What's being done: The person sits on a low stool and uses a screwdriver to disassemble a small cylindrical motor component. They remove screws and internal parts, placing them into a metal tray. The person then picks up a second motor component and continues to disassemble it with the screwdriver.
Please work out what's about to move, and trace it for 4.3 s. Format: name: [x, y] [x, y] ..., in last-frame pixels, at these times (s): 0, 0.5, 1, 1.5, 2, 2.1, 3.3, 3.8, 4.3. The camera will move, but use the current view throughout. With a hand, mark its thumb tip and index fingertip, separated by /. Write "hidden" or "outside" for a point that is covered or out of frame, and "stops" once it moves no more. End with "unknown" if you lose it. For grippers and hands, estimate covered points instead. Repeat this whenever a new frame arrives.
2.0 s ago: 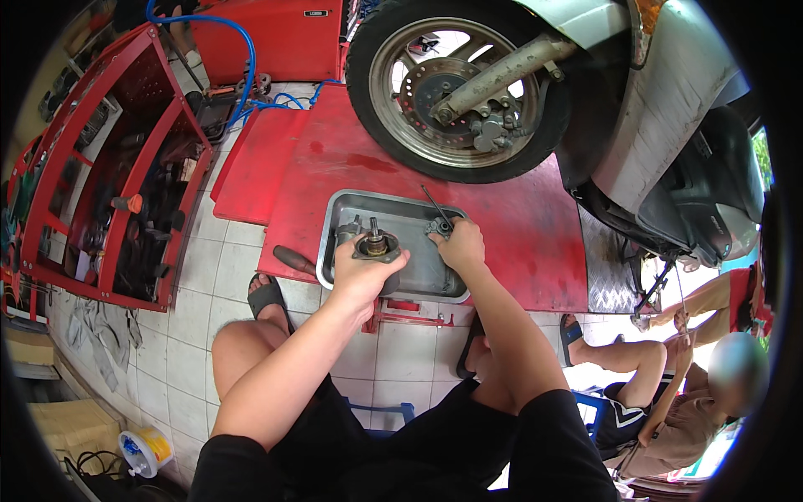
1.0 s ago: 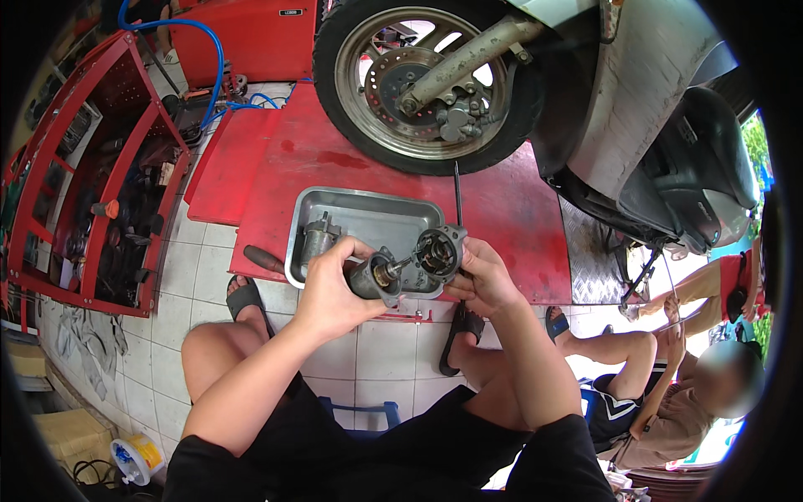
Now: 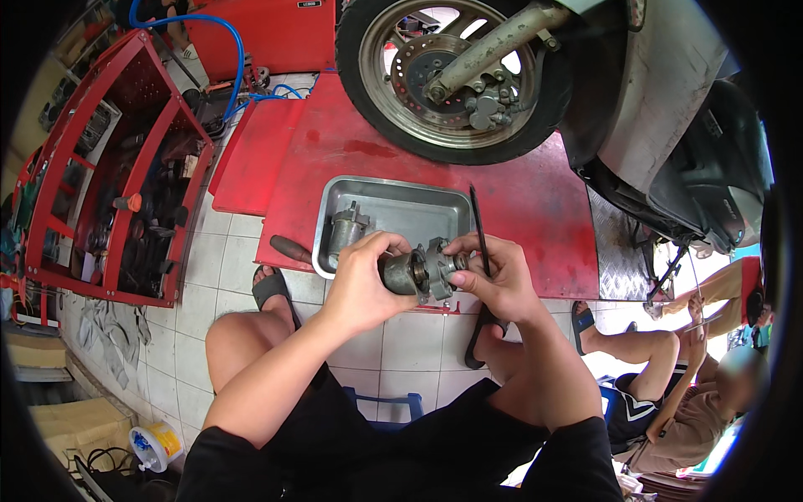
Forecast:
dark cylindrical motor body: [399, 274] [399, 277] [417, 273] [398, 276] [404, 281] stops
grey metal motor end cap: [439, 267] [444, 273] [467, 251] [444, 258] [441, 269] [438, 272] [437, 284] stops
black screwdriver shaft: [479, 231] [493, 242] [496, 203] [487, 218] [485, 238] [480, 243] [476, 281] [463, 254] [460, 244]
left hand: [412, 293]/[406, 254] [419, 293]/[407, 253] [420, 289]/[405, 253] [415, 292]/[397, 257] [420, 300]/[407, 261] [421, 302]/[409, 263] [422, 314]/[415, 270] [424, 302]/[417, 261] [438, 318]/[416, 262]
right hand: [450, 279]/[451, 255] [457, 283]/[454, 253] [485, 250]/[463, 231] [457, 258]/[449, 240] [452, 276]/[448, 252] [450, 281]/[447, 256] [445, 298]/[445, 269] [446, 283]/[454, 276] [446, 274]/[463, 278]

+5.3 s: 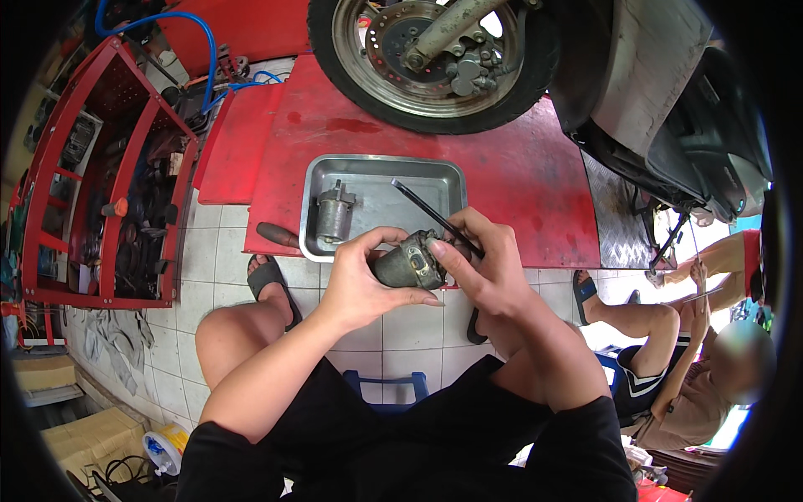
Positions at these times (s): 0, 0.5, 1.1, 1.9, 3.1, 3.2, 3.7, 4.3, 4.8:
dark cylindrical motor body: [397, 267] [397, 268] [394, 270] [396, 271] [397, 270] [397, 270] [399, 270] [386, 288] [431, 234]
grey metal motor end cap: [425, 260] [423, 261] [420, 262] [421, 263] [422, 262] [423, 263] [426, 262] [407, 313] [420, 252]
black screwdriver shaft: [437, 217] [430, 219] [432, 221] [433, 222] [431, 222] [431, 222] [439, 220] [431, 231] [473, 192]
left hand: [435, 300]/[408, 245] [432, 301]/[407, 243] [433, 303]/[410, 249] [435, 304]/[414, 253] [435, 302]/[414, 251] [435, 302]/[414, 251] [435, 302]/[416, 251] [399, 314]/[416, 276] [412, 275]/[403, 244]
right hand: [436, 248]/[455, 242] [434, 244]/[447, 238] [431, 248]/[445, 241] [436, 250]/[445, 242] [434, 250]/[445, 241] [434, 250]/[444, 241] [444, 244]/[445, 236] [434, 298]/[425, 281] [439, 238]/[445, 239]

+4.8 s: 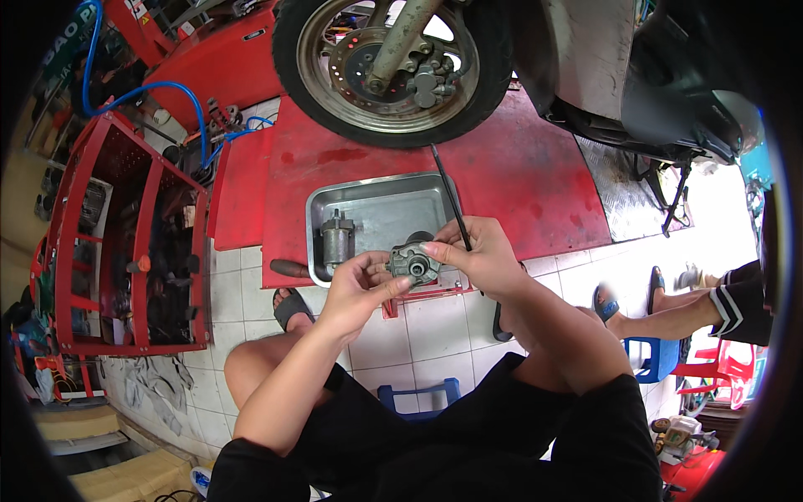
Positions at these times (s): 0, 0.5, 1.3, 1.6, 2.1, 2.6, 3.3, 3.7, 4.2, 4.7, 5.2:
dark cylindrical motor body: [420, 245] [408, 253] [416, 258] [415, 272] [394, 257] [409, 299] [416, 275] [398, 276] [391, 286] [394, 282] [400, 294]
grey metal motor end cap: [413, 264] [399, 269] [404, 276] [401, 284] [381, 264] [385, 298] [392, 252] [377, 258] [371, 259] [374, 251] [380, 264]
black screwdriver shaft: [452, 197] [443, 211] [434, 201] [427, 210] [409, 218] [394, 244] [435, 218] [411, 216] [393, 223] [400, 216] [397, 228]
left hand: [408, 287]/[398, 259] [393, 277]/[390, 268] [388, 260]/[377, 272] [385, 262]/[380, 278] [362, 247]/[368, 263] [375, 271]/[382, 283] [361, 274]/[361, 212] [401, 295]/[372, 226] [337, 255]/[361, 228] [351, 256]/[364, 227] [357, 267]/[365, 239]
right hand: [427, 248]/[435, 248] [415, 252]/[429, 249] [412, 254]/[428, 255] [411, 256]/[422, 260] [407, 239]/[419, 270] [401, 272]/[420, 295] [420, 233]/[426, 266] [403, 239]/[407, 270] [388, 245]/[384, 273] [395, 236]/[388, 260] [398, 240]/[409, 273]

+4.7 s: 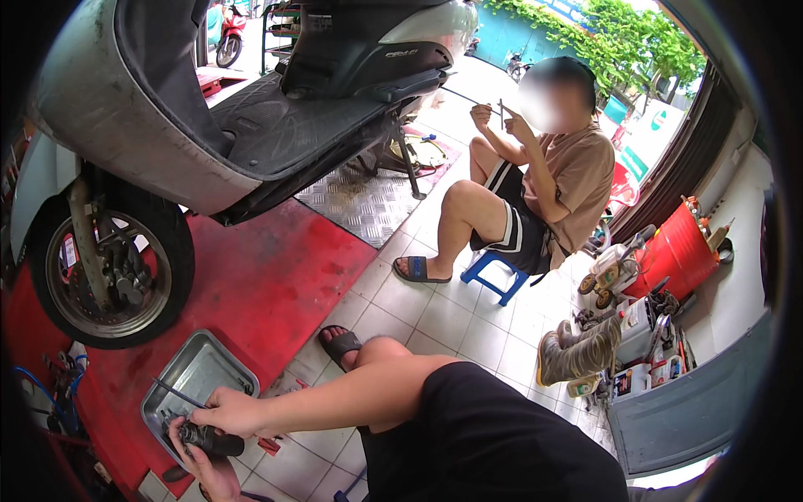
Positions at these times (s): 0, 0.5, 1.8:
dark cylindrical motor body: [225, 443] [236, 448] [169, 459]
grey metal motor end cap: [193, 433] [205, 439] [160, 459]
black screwdriver shaft: [186, 397] [190, 408] [248, 373]
left hand: [182, 448]/[178, 418] [192, 452]/[187, 424] [146, 444]/[155, 433]
right hand: [192, 414]/[208, 431] [195, 416]/[226, 430] [264, 373]/[261, 366]

